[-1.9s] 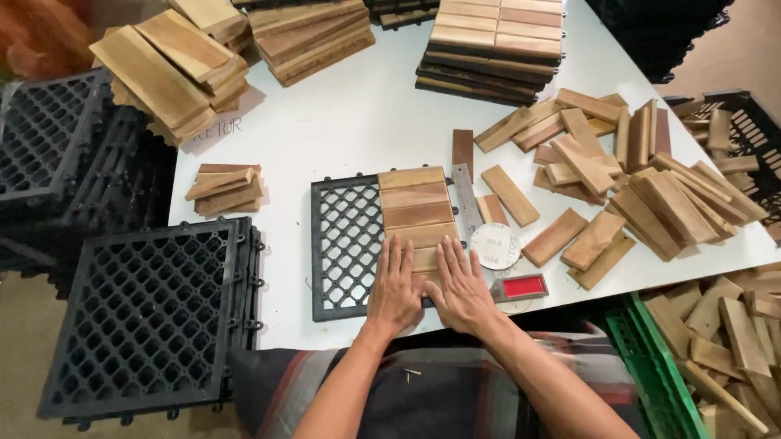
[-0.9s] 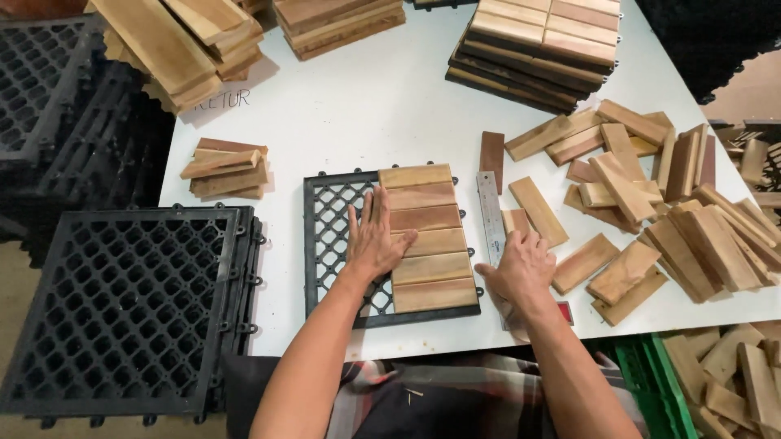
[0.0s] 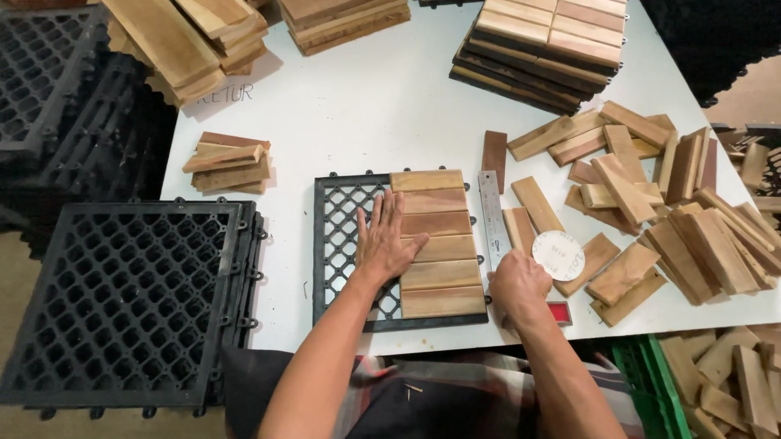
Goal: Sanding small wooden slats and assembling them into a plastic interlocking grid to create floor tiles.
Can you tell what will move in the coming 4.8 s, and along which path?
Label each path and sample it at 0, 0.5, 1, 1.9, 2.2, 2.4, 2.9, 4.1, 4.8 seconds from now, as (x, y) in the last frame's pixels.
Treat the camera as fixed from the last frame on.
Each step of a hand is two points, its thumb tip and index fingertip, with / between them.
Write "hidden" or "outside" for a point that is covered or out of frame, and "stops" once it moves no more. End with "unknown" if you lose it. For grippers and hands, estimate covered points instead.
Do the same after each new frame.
metal try square with red handle: (495, 239) (500, 248) (463, 242) (458, 238) (458, 239) (457, 238) (442, 235) (496, 248) (496, 235)
left hand: (431, 236)/(403, 194) (478, 242)/(461, 201) (444, 221)/(446, 183) (437, 225)/(436, 192) (438, 225)/(437, 192) (438, 226)/(436, 192) (408, 220)/(402, 185) (441, 230)/(413, 189) (437, 245)/(441, 202)
right hand: (490, 276)/(509, 276) (505, 266)/(512, 268) (463, 256)/(476, 264) (471, 259)/(477, 271) (468, 256)/(477, 264) (466, 258)/(475, 270) (449, 250)/(459, 260) (504, 266)/(520, 280) (438, 244)/(451, 213)

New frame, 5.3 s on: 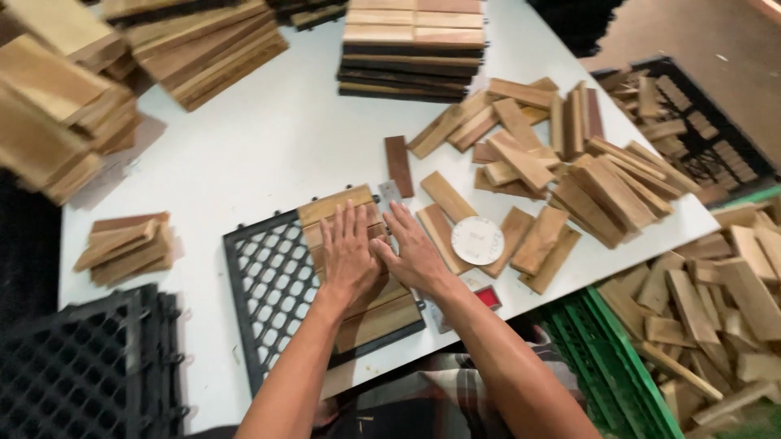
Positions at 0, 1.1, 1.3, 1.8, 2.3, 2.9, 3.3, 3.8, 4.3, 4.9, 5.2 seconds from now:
light tan wooden slat: (520, 161) (386, 237) (339, 256) (280, 253) (278, 227) stops
wooden slat with small knot: (539, 240) (539, 240) (539, 240) (539, 240) (539, 240) (539, 240) (539, 240) (539, 240) (539, 240) (531, 210) (480, 209)
left hand: (383, 240)/(364, 208) (362, 259)/(351, 228) (317, 283)/(302, 259) (264, 276)/(230, 247) (264, 246)/(235, 229) (283, 246)/(258, 222) (301, 244)/(285, 216) (312, 253)/(311, 221) (492, 225)/(477, 199) (511, 225)/(509, 231) (477, 216)/(471, 211)
right hand: (371, 246)/(385, 215) (421, 235)/(429, 206) (378, 248)/(382, 227) (316, 262)/(311, 233) (308, 233)/(311, 195) (295, 251)/(288, 211) (319, 243)/(330, 204) (327, 227)/(334, 187) (563, 212)/(570, 192) (540, 250)/(554, 245) (529, 257)/(542, 255)

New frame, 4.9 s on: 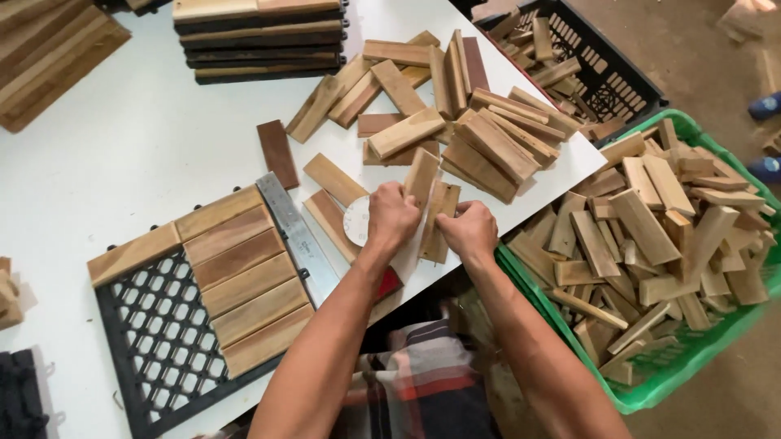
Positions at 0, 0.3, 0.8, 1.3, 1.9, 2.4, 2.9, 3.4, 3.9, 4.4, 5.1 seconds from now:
wooden slat with small knot: (419, 180) (356, 190) (220, 257) (180, 287) (80, 312) (72, 324) (73, 306) (133, 267) (225, 195) (234, 217) (161, 263)
olive-brown wooden slat: (439, 222) (441, 218) (302, 235) (244, 258) (157, 312) (147, 288) (144, 273) (150, 272) (156, 271) (149, 268) (75, 300)
left hand: (406, 199)/(407, 205) (360, 198)/(354, 193) (247, 256)/(235, 242) (230, 295)/(201, 275) (137, 294)/(107, 292) (118, 314)/(97, 322) (108, 304)/(85, 311) (92, 280)/(94, 267) (178, 285)/(134, 255) (171, 264)/(156, 243) (129, 284)/(122, 268)
right hand: (440, 219)/(458, 211) (431, 229)/(445, 224) (309, 236)/(323, 194) (270, 259)/(262, 226) (201, 331)/(195, 272) (208, 282)/(185, 260) (198, 271)/(195, 251) (196, 285)/(193, 243) (254, 206)/(260, 188) (259, 212)/(261, 191) (199, 251)/(201, 233)

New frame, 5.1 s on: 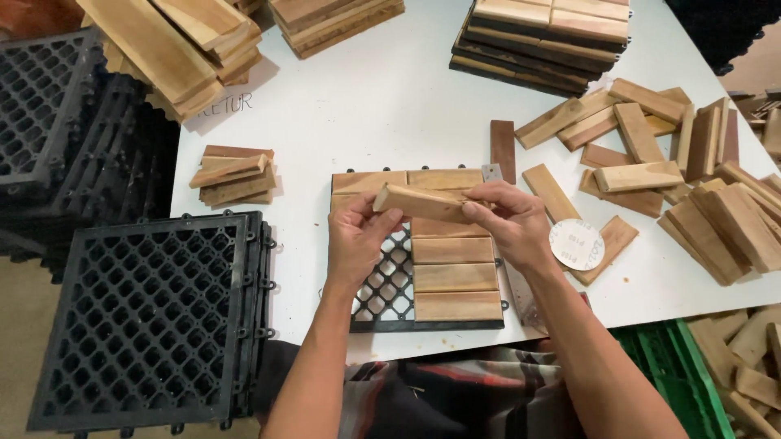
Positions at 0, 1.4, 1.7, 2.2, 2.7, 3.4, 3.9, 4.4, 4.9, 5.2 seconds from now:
wooden slat with small knot: (427, 205) (233, 165) (237, 172) (228, 176) stops
olive-brown wooden slat: (348, 201) (348, 201) (348, 201) (364, 204) (363, 227) (504, 288) (494, 266) (483, 266) (447, 241) (453, 245)
left hand: (401, 211)/(396, 196) (195, 166)/(182, 164) (215, 184)/(201, 179) (350, 225)/(343, 200) (362, 228)/(356, 208) (512, 283)/(516, 267) (488, 239)/(497, 242) (483, 241)/(490, 243) (459, 232)/(436, 222) (466, 234)/(449, 221)
right hand: (460, 207)/(464, 193) (254, 160)/(262, 155) (274, 182)/(275, 166) (400, 218)/(399, 197) (394, 238)/(380, 204) (532, 242)/(523, 229) (523, 232)/(501, 225) (507, 232)/(500, 245) (518, 298)/(538, 281) (533, 294)/(544, 272)

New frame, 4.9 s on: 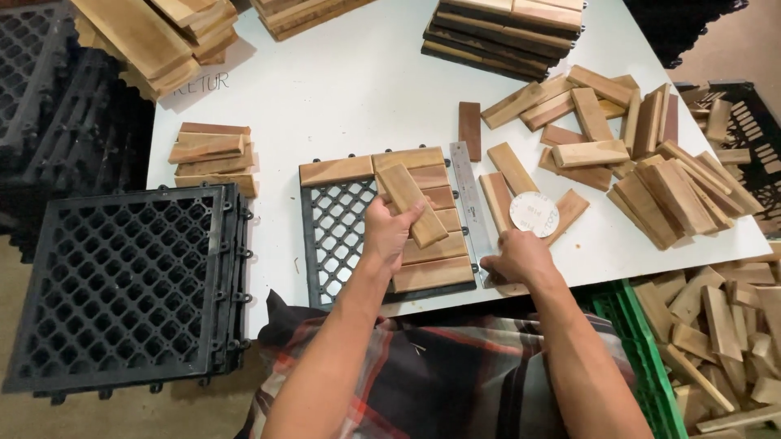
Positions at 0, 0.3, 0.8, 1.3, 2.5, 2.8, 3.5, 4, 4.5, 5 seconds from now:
round sandpaper disc with white back: (533, 215) (533, 215) (524, 208) (517, 206) (406, 191) (418, 191) (395, 198) (393, 220) (405, 207) (406, 208)
olive-brown wooden slat: (411, 205) (416, 210) (427, 206) (530, 188) (282, 156) (293, 155) (263, 142) (307, 174) (333, 183) (343, 184)
left hand: (425, 200)/(405, 194) (432, 203)/(418, 194) (436, 201)/(422, 189) (504, 187)/(489, 188) (362, 183)/(345, 178) (369, 189)/(351, 181) (354, 185)/(337, 171) (370, 193)/(364, 187) (407, 205)/(396, 197) (411, 215)/(391, 195)
right hand: (483, 268)/(502, 253) (496, 264)/(507, 245) (490, 223)/(521, 196) (517, 219)/(520, 187) (418, 204)/(408, 171) (426, 210)/(424, 175) (412, 213)/(392, 185) (392, 222)/(383, 187) (396, 198)/(386, 166) (395, 197)/(383, 174)

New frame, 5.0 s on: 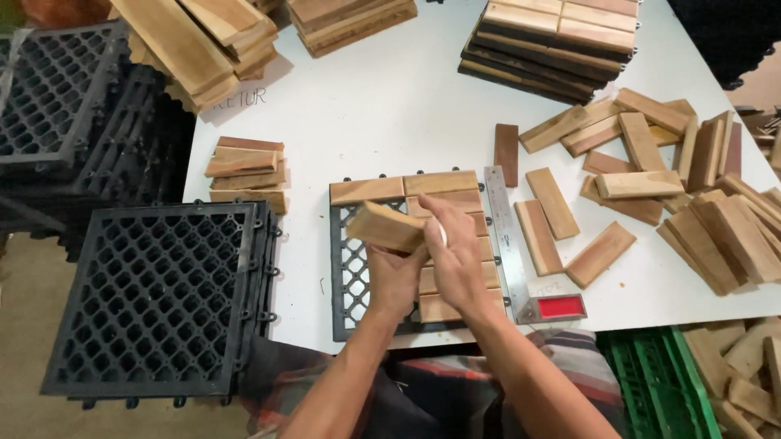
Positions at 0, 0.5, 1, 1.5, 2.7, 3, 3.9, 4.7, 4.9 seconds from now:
round sandpaper disc with white back: (439, 233) (445, 230) (456, 226) (456, 225) (437, 227) (403, 231) (403, 227) (411, 233) (417, 226)
olive-brown wooden slat: (388, 229) (399, 225) (379, 214) (374, 208) (359, 212) (351, 202) (351, 208) stops
left hand: (445, 240)/(424, 218) (446, 240)/(426, 209) (419, 223)/(406, 209) (413, 220)/(401, 207) (396, 216)/(389, 201) (393, 217)/(390, 204) (387, 205)/(383, 201) (390, 212)/(386, 209) (375, 207)/(373, 203)
right hand: (429, 222)/(418, 196) (457, 196)/(413, 189) (486, 198)/(443, 168) (484, 202)/(450, 172) (464, 214)/(431, 186) (401, 268)/(393, 217) (400, 258)/(399, 214) (400, 250)/(406, 216) (424, 232)/(412, 210)

